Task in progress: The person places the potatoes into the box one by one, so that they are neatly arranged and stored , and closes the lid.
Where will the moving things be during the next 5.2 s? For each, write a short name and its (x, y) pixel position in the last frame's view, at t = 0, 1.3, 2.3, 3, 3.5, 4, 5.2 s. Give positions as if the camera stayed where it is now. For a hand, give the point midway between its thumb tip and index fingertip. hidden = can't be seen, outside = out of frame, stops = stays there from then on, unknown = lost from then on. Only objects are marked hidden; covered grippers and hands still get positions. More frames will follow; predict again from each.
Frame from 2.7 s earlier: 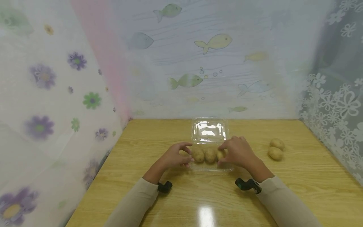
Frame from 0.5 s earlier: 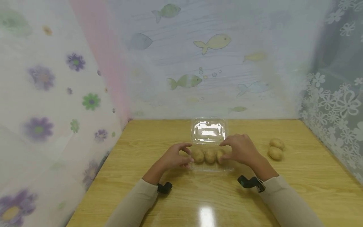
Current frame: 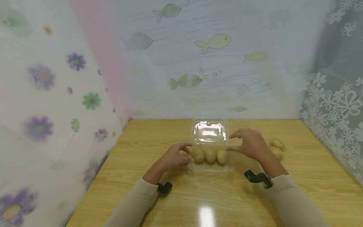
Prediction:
right hand: (226, 144) (242, 135) (254, 134) (260, 135) (265, 135) (271, 134) (272, 139)

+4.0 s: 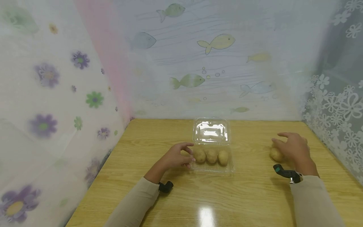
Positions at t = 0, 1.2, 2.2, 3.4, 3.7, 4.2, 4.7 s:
small yellow potato: hidden (278, 144) (278, 144) (278, 140) (278, 140) (276, 137) (274, 136)

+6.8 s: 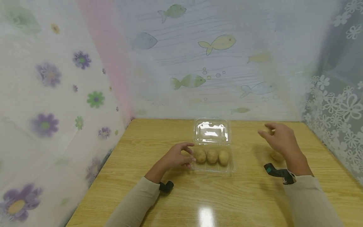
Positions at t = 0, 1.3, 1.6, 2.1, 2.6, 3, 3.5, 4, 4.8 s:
small yellow potato: (264, 131) (256, 130) (253, 129) (249, 130) (244, 131) (240, 133) (235, 136) (230, 138) (224, 142)
right hand: (259, 127) (250, 126) (248, 126) (244, 128) (239, 129) (235, 131) (229, 134) (225, 137) (219, 142)

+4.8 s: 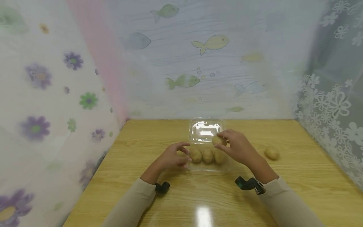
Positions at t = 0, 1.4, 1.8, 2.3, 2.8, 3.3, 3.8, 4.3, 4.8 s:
small yellow potato: (219, 141) (209, 149) (207, 152) (204, 156) (202, 158) (200, 160) (199, 162) stops
right hand: (213, 141) (205, 149) (203, 152) (200, 156) (199, 158) (198, 161) (196, 162) stops

